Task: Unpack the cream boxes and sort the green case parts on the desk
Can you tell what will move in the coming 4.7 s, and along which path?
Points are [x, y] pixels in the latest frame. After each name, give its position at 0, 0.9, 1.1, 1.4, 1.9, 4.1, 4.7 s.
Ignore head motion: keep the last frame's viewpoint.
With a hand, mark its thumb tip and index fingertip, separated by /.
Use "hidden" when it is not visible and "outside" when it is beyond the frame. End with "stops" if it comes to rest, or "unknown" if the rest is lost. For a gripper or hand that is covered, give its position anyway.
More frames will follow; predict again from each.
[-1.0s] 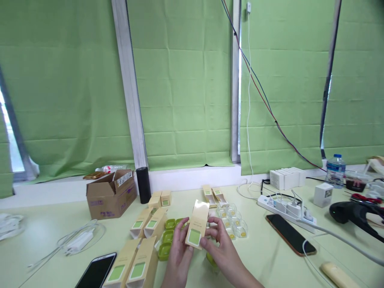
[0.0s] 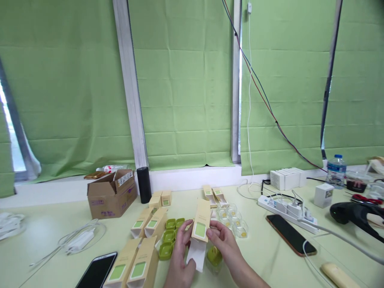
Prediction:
cream carton with green label: [202, 222] [202, 224] [203, 223] [202, 225] [207, 222] [183, 190] hidden
left hand: [195, 265]/[191, 223] [200, 242]/[195, 226] [191, 241]/[193, 227] [203, 241]/[196, 227] [193, 239]/[193, 223] [181, 189]/[176, 189] unknown
right hand: [209, 230]/[204, 225] [206, 233]/[201, 225] [207, 232]/[201, 222] [206, 233]/[199, 228] [208, 228]/[204, 223] [221, 231]/[217, 231] [222, 229]/[217, 228]

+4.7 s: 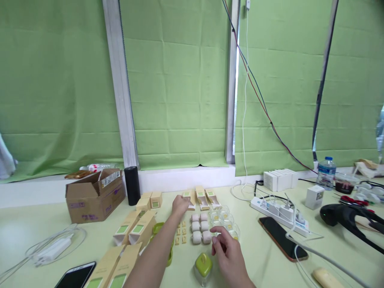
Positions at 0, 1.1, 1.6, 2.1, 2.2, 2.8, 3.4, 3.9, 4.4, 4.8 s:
green square case lid: [203, 264] [203, 264] [203, 264] [203, 264] [203, 264] [203, 264] [191, 270] [187, 259] [193, 257] [192, 267]
clear plastic case with yellow sticker: [203, 278] [203, 278] [203, 278] [203, 278] [203, 278] [203, 278] [189, 283] [194, 268] [201, 259] [201, 262]
small yellow pull loop: [204, 259] [204, 259] [204, 259] [204, 259] [204, 259] [203, 258] [192, 263] [183, 249] [184, 256] [183, 271]
right hand: [213, 235]/[208, 234] [209, 238]/[206, 237] [209, 238]/[205, 237] [209, 237]/[205, 236] [208, 238]/[205, 236] [218, 265]/[205, 254] [208, 277]/[199, 272] [195, 282]/[191, 257] [202, 271]/[200, 250] [207, 272]/[199, 257]

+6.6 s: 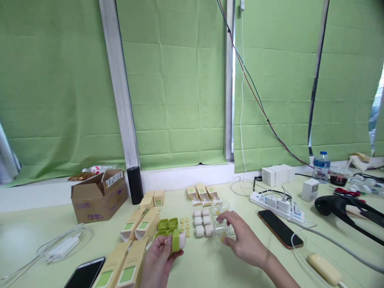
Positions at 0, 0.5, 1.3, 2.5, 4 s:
green square case lid: [175, 242] [176, 241] [176, 240] [176, 243] [192, 241]
clear plastic case with yellow sticker: [222, 231] [241, 238] stops
left hand: [174, 237]/[171, 241] [174, 237]/[172, 240] [174, 237]/[172, 240] [180, 240]/[175, 239] [178, 255]/[189, 238]
right hand: [228, 242]/[219, 225] [253, 245]/[238, 230] [254, 245]/[240, 232] [190, 275]/[190, 239] [187, 255]/[193, 232]

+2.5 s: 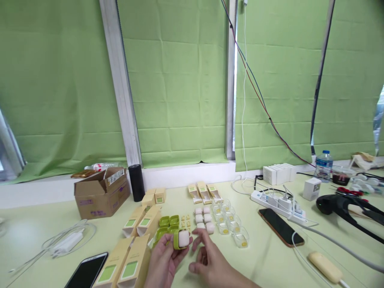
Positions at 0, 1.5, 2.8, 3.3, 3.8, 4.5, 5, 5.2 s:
green square case lid: [177, 239] [193, 238] [183, 225] [193, 232] [194, 236] [195, 233] stops
pale pink sponge insert: [184, 238] [187, 242] [177, 227] [188, 235] [190, 242] [192, 234] [188, 232] [187, 232]
left hand: [181, 237]/[176, 235] [179, 251]/[190, 235] [180, 231]/[177, 222] [186, 242]/[188, 229] [183, 246]/[194, 234] [188, 239]/[197, 227] [188, 234]/[191, 226] [188, 234]/[190, 227]
right hand: [191, 271]/[191, 236] [188, 251]/[194, 229] [211, 222]/[223, 210] [209, 224]/[204, 219] [192, 240]/[188, 228] [193, 227]/[184, 226] [188, 242]/[187, 222] [190, 243]/[189, 225]

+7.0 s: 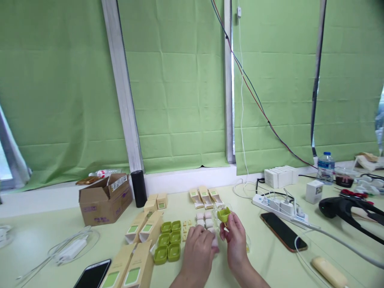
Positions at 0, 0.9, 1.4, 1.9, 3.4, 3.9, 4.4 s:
green square case lid: [224, 214] [222, 217] [197, 239] [195, 240] [194, 242] [194, 246] [195, 239]
left hand: [212, 246]/[217, 242] [202, 237]/[205, 242] [185, 247]/[190, 240] [185, 250]/[190, 237] [188, 245]/[189, 245] [187, 246]/[190, 252] [191, 247]/[188, 232]
right hand: [228, 213]/[225, 218] [226, 215]/[222, 214] [205, 247]/[200, 228] [203, 247]/[199, 228] [194, 252]/[193, 233] [193, 254]/[192, 235] [196, 247]/[195, 225]

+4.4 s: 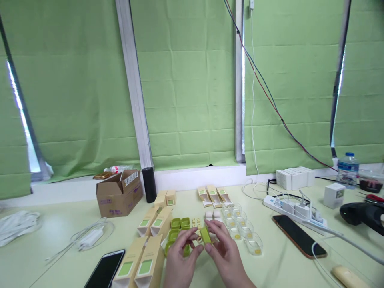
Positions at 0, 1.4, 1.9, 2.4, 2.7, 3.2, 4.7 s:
green square case lid: [205, 236] [204, 248] [203, 245] [194, 234] [189, 229] [179, 220] [171, 255]
small yellow pull loop: [199, 239] hidden [206, 247] [205, 239] [205, 239] hidden [201, 246]
left hand: [201, 243]/[197, 229] [197, 253]/[203, 240] [195, 251]/[201, 237] [190, 242]/[189, 227] [189, 235]/[184, 223] [176, 222]/[178, 222] [176, 254]/[175, 255]
right hand: [206, 244]/[205, 222] [215, 244]/[204, 245] [213, 246]/[207, 251] [216, 245]/[209, 249] [215, 245]/[206, 250] [207, 243]/[203, 252] [210, 260]/[207, 267]

